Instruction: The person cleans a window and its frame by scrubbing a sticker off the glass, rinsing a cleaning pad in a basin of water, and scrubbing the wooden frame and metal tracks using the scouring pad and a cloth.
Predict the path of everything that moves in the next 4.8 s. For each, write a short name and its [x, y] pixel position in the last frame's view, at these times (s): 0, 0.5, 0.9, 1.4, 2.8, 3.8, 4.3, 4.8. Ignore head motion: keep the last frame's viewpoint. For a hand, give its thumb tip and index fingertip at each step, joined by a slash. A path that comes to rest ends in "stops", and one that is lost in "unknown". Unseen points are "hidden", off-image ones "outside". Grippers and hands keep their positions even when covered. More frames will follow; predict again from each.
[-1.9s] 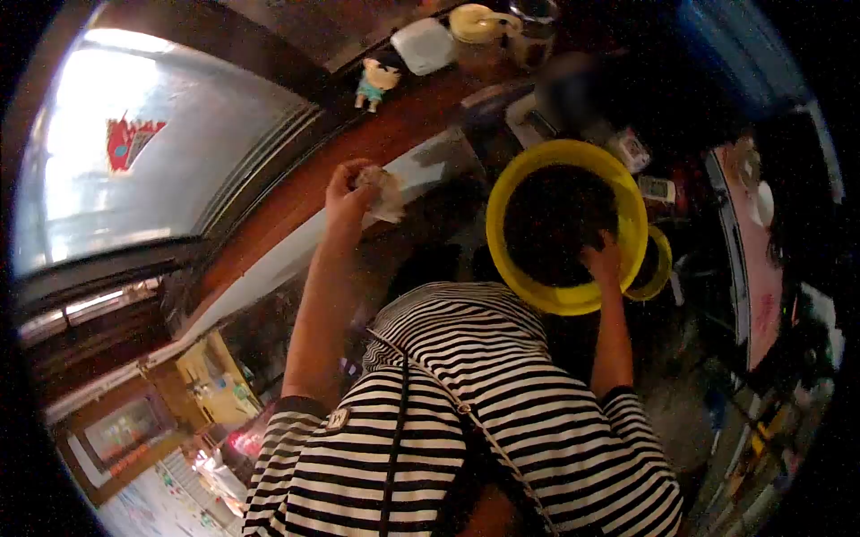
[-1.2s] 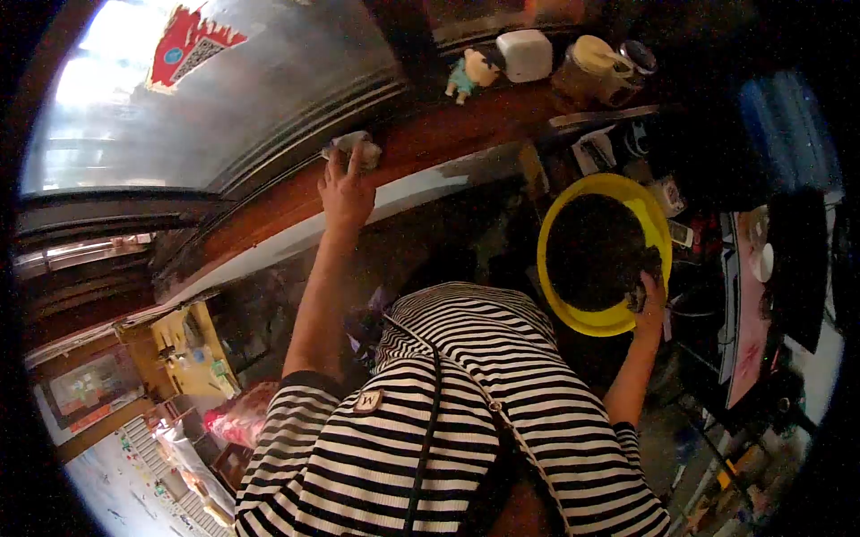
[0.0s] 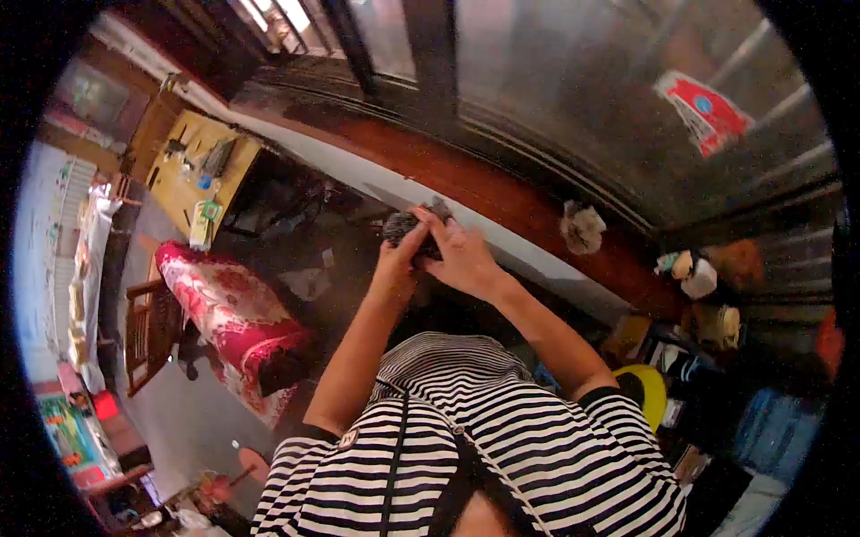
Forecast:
steel wool scouring pad: [404, 231] [233, 237] [225, 199] [220, 118] [209, 109] [207, 113] [204, 118] [198, 100]
wet grey cloth: [438, 215] [357, 135] [321, 84] [289, 82] [308, 104] [244, 94] [242, 94] [235, 99]
left hand: [417, 229]/[425, 218] [225, 230]/[234, 224] [215, 194]/[224, 190] [217, 110]/[224, 111] [208, 106]/[214, 108] [208, 114]/[212, 111] [202, 115]/[208, 116] [197, 97]/[204, 97]
right hand: [430, 256]/[424, 205] [348, 142]/[359, 118] [321, 93]/[318, 71] [298, 92]/[287, 83] [309, 108]/[311, 96] [246, 93]/[248, 90] [242, 94]/[247, 90] [240, 100]/[241, 93]

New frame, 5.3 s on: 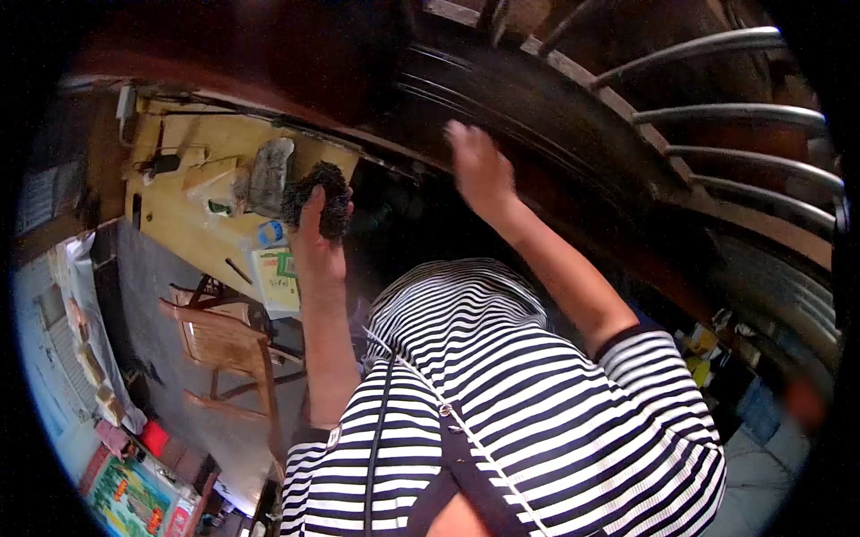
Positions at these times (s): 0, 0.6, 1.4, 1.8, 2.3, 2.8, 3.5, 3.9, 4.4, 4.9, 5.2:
steel wool scouring pad: [320, 197] [389, 140] [421, 125] [418, 118] [448, 129] [436, 134] [357, 166] [349, 171] [358, 167] [426, 151] [484, 161]
wet grey cloth: [467, 165] [568, 220] [563, 215] [614, 191] [625, 156] [625, 184] [418, 27] [422, 17] [422, 7] [549, 165] [538, 192]
left hand: [316, 193]/[324, 184] [395, 155]/[391, 134] [440, 133]/[426, 107] [432, 124]/[418, 105] [468, 135]/[454, 112] [453, 139]/[441, 119] [378, 164]/[360, 147] [367, 168]/[347, 152] [379, 164]/[359, 146] [441, 148]/[435, 137] [499, 157]/[493, 150]
right hand: [460, 150]/[451, 125] [572, 224]/[574, 208] [589, 219]/[590, 201] [635, 203]/[636, 180] [644, 180]/[649, 169] [638, 202]/[638, 198] [415, 19]/[413, 17] [414, 6]/[412, 2] outside [539, 169]/[549, 149] [538, 202]/[544, 164]

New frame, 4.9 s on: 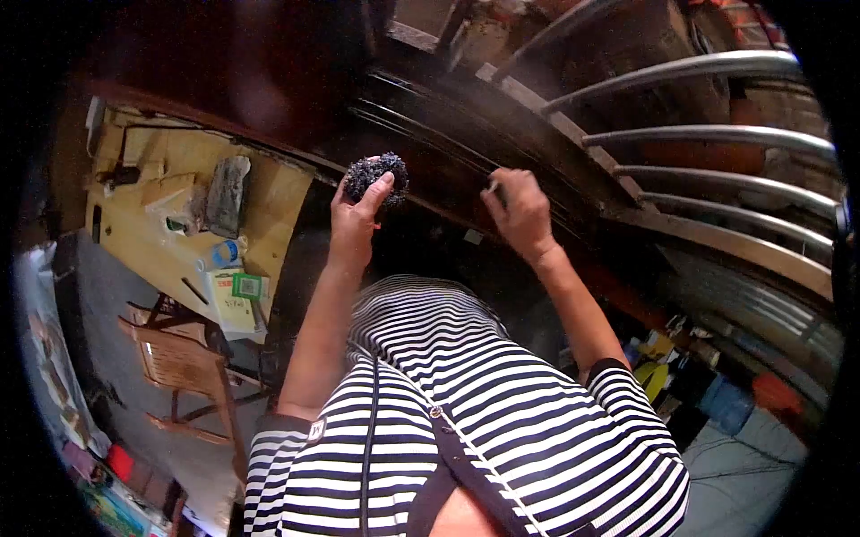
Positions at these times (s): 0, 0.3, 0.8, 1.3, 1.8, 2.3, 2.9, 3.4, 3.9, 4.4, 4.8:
steel wool scouring pad: [376, 180] [431, 189] [590, 204] [545, 167] [564, 187] [467, 120] [506, 147] [499, 146] [485, 146] [462, 120] [443, 109]
wet grey cloth: [496, 189] [486, 216] [497, 212] stops
left hand: [390, 178]/[385, 166] [445, 186]/[440, 178] [433, 171]/[426, 151] [397, 147]/[391, 132] stops
right hand: [485, 195]/[495, 176] [483, 226]/[490, 191] [581, 215]/[591, 193] [538, 174]/[542, 165] [567, 197]/[562, 183] [475, 136]/[466, 125] [510, 157]/[501, 145] [508, 156]/[496, 146] [500, 154]/[493, 145] [473, 134]/[462, 124] [454, 125]/[451, 117]

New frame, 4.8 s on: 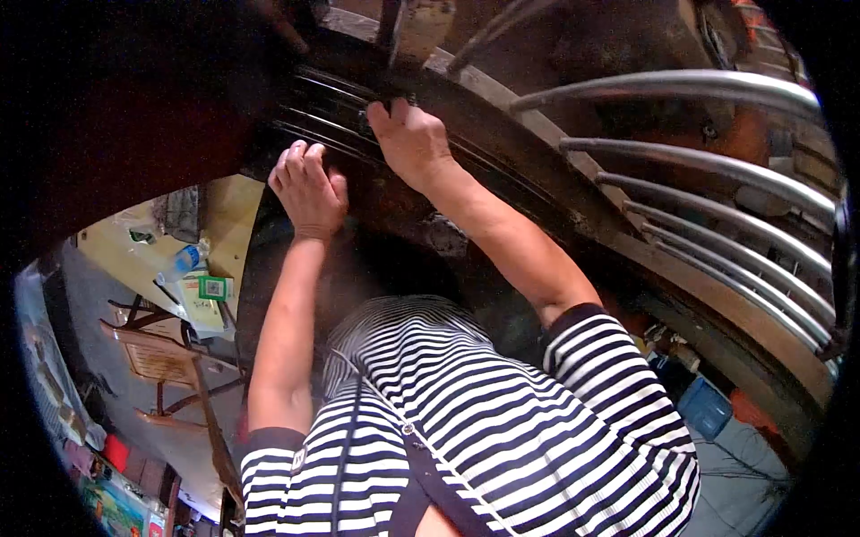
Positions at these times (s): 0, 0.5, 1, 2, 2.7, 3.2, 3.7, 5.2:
steel wool scouring pad: [387, 113] [451, 121] [538, 168] [568, 193] [419, 106] [403, 135] [368, 126] [293, 78]
right hand: [400, 131]/[396, 122] [455, 135]/[455, 131] [530, 183]/[526, 172] [562, 204]/[566, 191] [411, 120]/[405, 110] [411, 145]/[399, 131] [369, 133]/[367, 123] [298, 79]/[300, 61]

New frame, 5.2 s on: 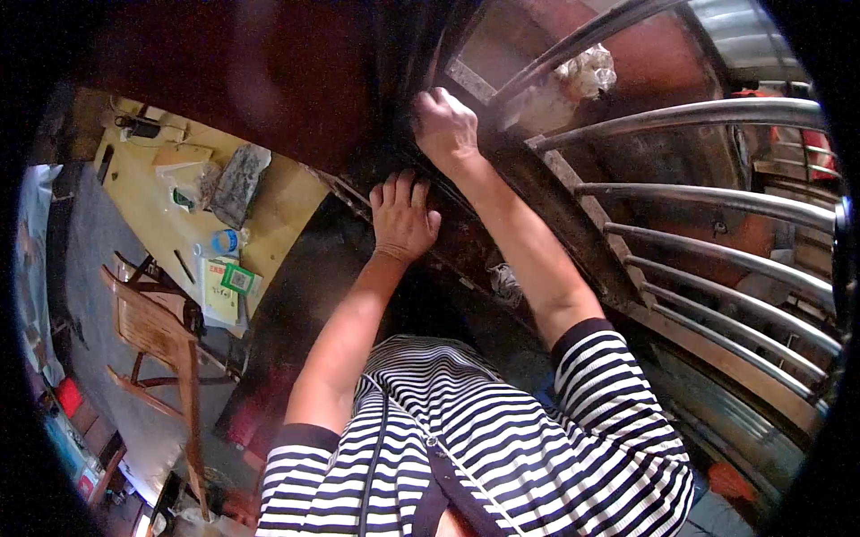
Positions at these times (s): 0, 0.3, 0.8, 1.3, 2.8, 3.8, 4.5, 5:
steel wool scouring pad: [418, 111] [414, 116] [419, 121] [455, 112] [426, 112] [470, 164] [585, 197] [463, 135]
right hand: [421, 114]/[429, 99] [415, 127]/[416, 110] [417, 121]/[429, 105] [460, 122]/[464, 102] [431, 123]/[434, 111] [469, 173]/[465, 159] [568, 214]/[567, 195] [456, 155]/[456, 129]

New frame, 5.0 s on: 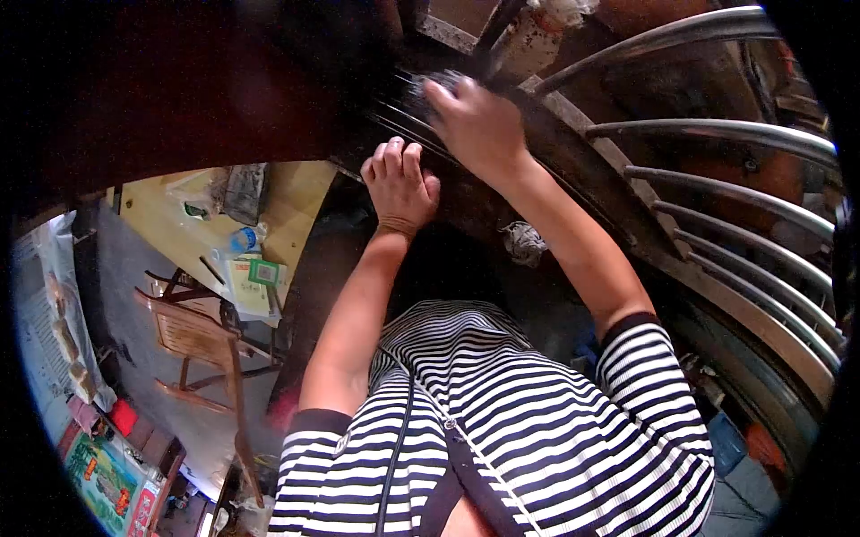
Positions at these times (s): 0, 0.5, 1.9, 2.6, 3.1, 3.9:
steel wool scouring pad: [441, 93] [411, 98] [382, 98] [448, 108] [386, 96] [479, 152]
right hand: [438, 116]/[432, 88] [412, 101]/[407, 90] [390, 110]/[364, 100] [451, 122]/[433, 91] [385, 107]/[378, 77] [505, 167]/[492, 139]

